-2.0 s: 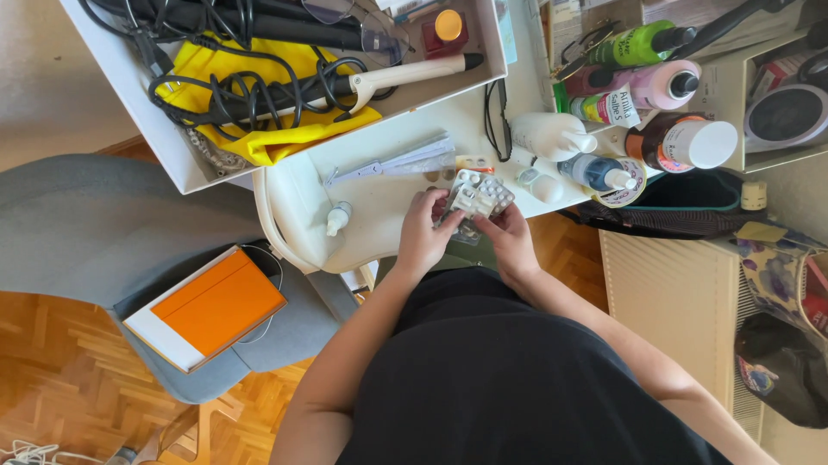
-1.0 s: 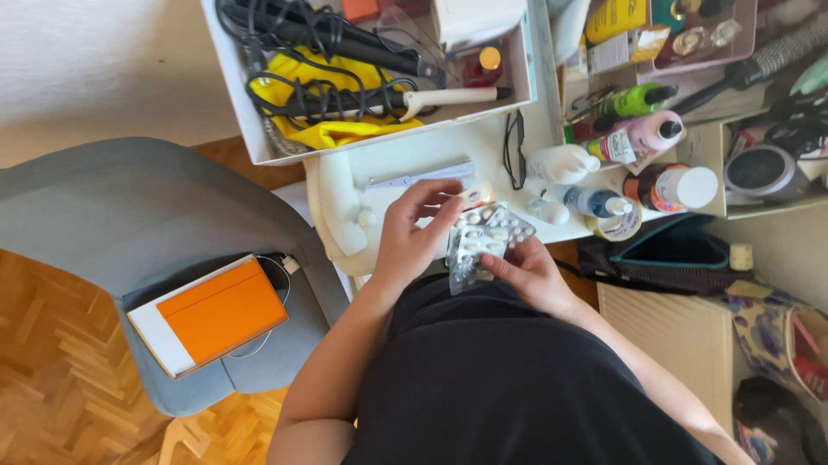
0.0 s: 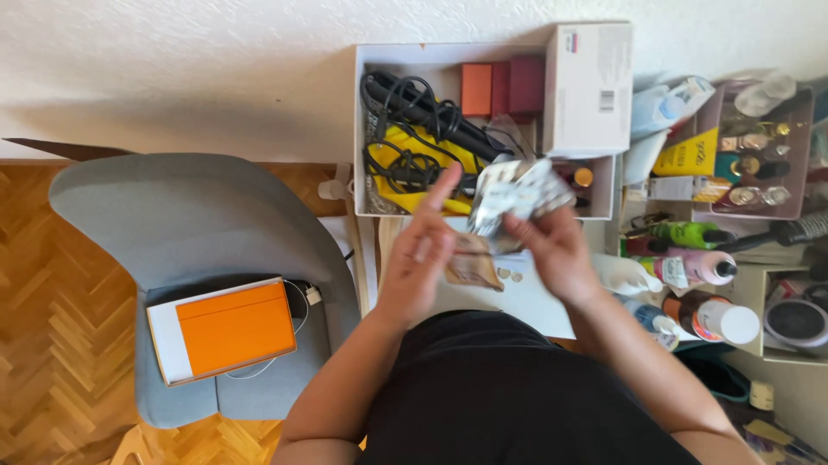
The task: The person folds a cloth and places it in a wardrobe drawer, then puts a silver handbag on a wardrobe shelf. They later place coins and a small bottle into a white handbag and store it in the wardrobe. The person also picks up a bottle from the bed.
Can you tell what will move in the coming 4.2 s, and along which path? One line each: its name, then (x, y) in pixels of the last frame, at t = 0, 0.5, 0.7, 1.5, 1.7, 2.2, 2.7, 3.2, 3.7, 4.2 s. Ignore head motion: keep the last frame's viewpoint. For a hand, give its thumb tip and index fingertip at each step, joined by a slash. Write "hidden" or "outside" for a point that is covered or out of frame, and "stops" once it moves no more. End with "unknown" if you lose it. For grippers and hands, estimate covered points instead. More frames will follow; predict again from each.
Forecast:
bunch of silver pill blister packs: (515, 196) (415, 60) (395, 69) (410, 67) (410, 67) (410, 67) (410, 67) (410, 67) (410, 67) hidden
yellow face mask sachet: (468, 264) (364, 171) (366, 171) (401, 205) (445, 240) (750, 348) outside outside (816, 172) hidden
left hand: (449, 231)/(458, 242) (333, 164)/(346, 174) (334, 162)/(350, 167) (377, 189)/(379, 200) (425, 231)/(424, 231) (739, 333)/(717, 344) outside/(824, 304) (823, 285)/(819, 283) (796, 260)/(798, 254) (689, 270)/(683, 264)
right hand: (499, 211)/(502, 186) (429, 73)/(428, 49) (414, 77)/(404, 53) (424, 124)/(427, 77) (493, 258)/(485, 208) (781, 370)/(757, 361) outside outside (822, 180)/(827, 186) outside

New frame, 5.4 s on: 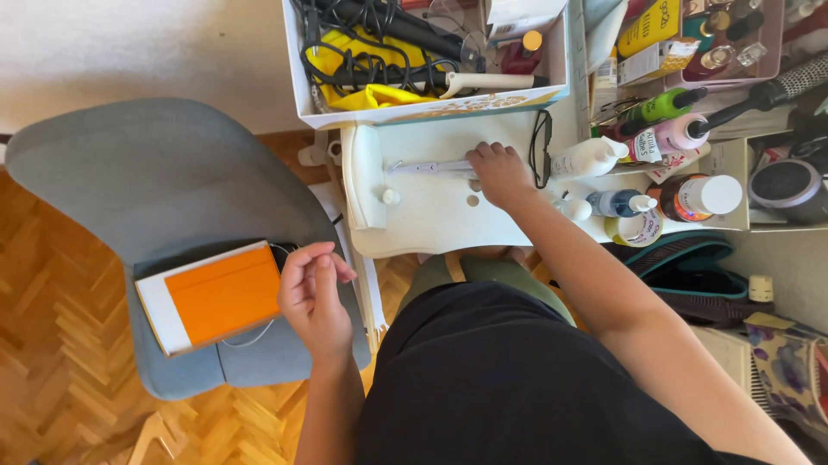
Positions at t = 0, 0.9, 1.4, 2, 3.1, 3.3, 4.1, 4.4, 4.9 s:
white folded hand fan: (433, 167) (423, 72) (443, 81) stops
white handbag with gold clasp: (364, 178) (364, 178) (359, 171) (334, 232) outside outside (461, 453) (450, 334) (427, 237)
left hand: (323, 255)/(333, 248) (338, 219)/(346, 214) (367, 193)/(335, 178) (320, 258)/(309, 255) outside outside outside (458, 401)/(418, 386) (441, 279)/(405, 267)
right hand: (485, 174)/(473, 158) (511, 73)/(478, 48) (440, 186)/(428, 179) (428, 273)/(419, 260) outside outside outside (479, 382)/(490, 359) (444, 260)/(450, 241)

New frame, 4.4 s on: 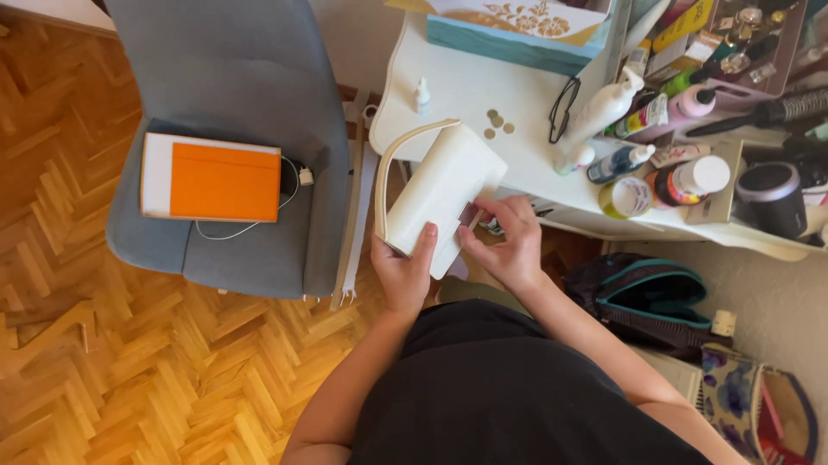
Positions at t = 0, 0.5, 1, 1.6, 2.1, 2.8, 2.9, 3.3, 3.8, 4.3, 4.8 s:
white handbag with gold clasp: (442, 200) (446, 133) (447, 141) (452, 145) (457, 139) (459, 163) (461, 168) (458, 164) (450, 184) (464, 190) (467, 217)
left hand: (436, 230)/(403, 210) (448, 164)/(419, 144) (450, 182)/(413, 130) (440, 181)/(435, 133) (435, 151)/(433, 141) (399, 166)/(419, 168) (393, 174)/(418, 170) (385, 187)/(331, 182) (447, 212)/(408, 172) (447, 207)/(431, 168) (454, 201)/(445, 171)
right hand: (459, 230)/(477, 206) (455, 154)/(467, 142) (457, 154)/(463, 140) (458, 159)/(467, 147) (461, 159)/(482, 143) (467, 190)/(493, 153) (468, 196)/(496, 157) (473, 192)/(498, 133) (470, 214)/(487, 143) (485, 214)/(488, 159) (503, 226)/(470, 178)

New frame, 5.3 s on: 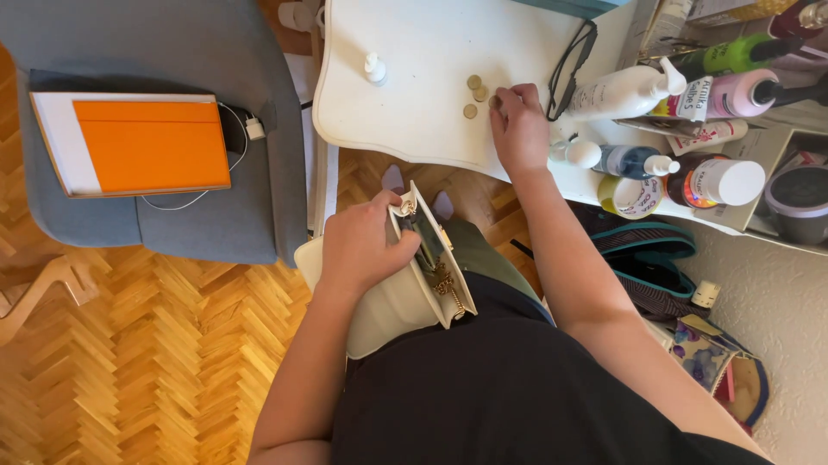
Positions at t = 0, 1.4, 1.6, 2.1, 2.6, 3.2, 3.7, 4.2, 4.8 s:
white handbag with gold clasp: (417, 265) (394, 211) (395, 209) (396, 213) (396, 210) (397, 200) (420, 188) (470, 195) (577, 206)
small brass coin: (474, 81) (487, 76) (506, 67) hidden hidden hidden hidden hidden hidden
small brass coin: (480, 93) (480, 93) (480, 93) (491, 97) (488, 110) (474, 159) (455, 225) hidden hidden
small coin: (470, 111) (470, 111) (470, 111) (470, 111) (472, 110) (488, 131) (441, 226) hidden hidden
left hand: (408, 238)/(398, 208) (389, 173)/(384, 149) (389, 171)/(381, 148) (388, 175)/(382, 153) (385, 171)/(379, 150) (390, 164)/(386, 135) (424, 152)/(431, 118) (480, 165)/(488, 129) (570, 178)/(568, 145)
right hand: (496, 110)/(502, 94) (490, 72)/(493, 78) (513, 69)/(503, 73) (493, 101)/(499, 94) (471, 109)/(477, 106) (484, 118)/(479, 125) (524, 218)/(456, 197) (611, 290)/(545, 236) (715, 132)/(759, 94)

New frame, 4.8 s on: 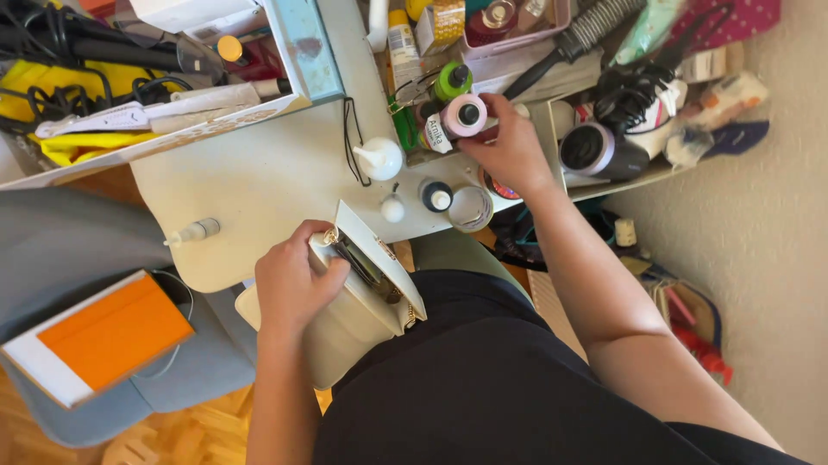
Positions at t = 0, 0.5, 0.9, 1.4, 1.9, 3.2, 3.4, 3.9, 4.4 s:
white handbag with gold clasp: (362, 282) (371, 272) (372, 273) (376, 276) (376, 279) (383, 283) (384, 279) (382, 281) (369, 283)
left hand: (337, 268)/(331, 236) (348, 254)/(338, 228) (348, 259)/(339, 234) (354, 263)/(344, 240) (353, 266)/(343, 242) (363, 256)/(347, 234) (367, 252)/(353, 229) (360, 264)/(349, 238) (345, 269)/(335, 245)
right hand: (464, 148)/(482, 99) (435, 140)/(459, 115) (484, 138)/(479, 132) (477, 149)/(457, 139) (469, 149)/(452, 135) (467, 207)/(454, 200) (415, 296)/(400, 294) (484, 140)/(450, 139) (492, 134)/(465, 137)

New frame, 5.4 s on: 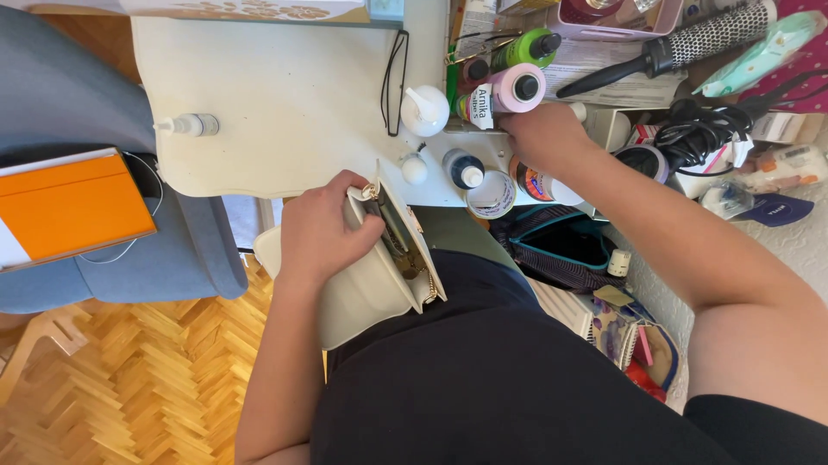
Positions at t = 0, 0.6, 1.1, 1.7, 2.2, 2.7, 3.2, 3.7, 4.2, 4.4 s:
white handbag with gold clasp: (388, 245) (381, 249) (370, 251) (375, 254) (374, 248) (371, 244) (375, 261) (342, 301) (254, 387) (214, 458)
left hand: (371, 224)/(364, 197) (366, 227)/(360, 198) (354, 231)/(349, 202) (366, 220)/(356, 190) (360, 224)/(352, 196) (351, 220)/(344, 194) (360, 229)/(349, 197) (310, 295)/(271, 234) outside/(139, 414) outside
right hand: (513, 137)/(507, 130) (516, 133)/(506, 127) (520, 135)/(519, 136) (431, 265)/(420, 265) (486, 144)/(478, 129) (501, 141)/(497, 135) (426, 285)/(428, 286) (369, 265)/(337, 255) (258, 358)/(262, 365) (216, 435)/(226, 431)

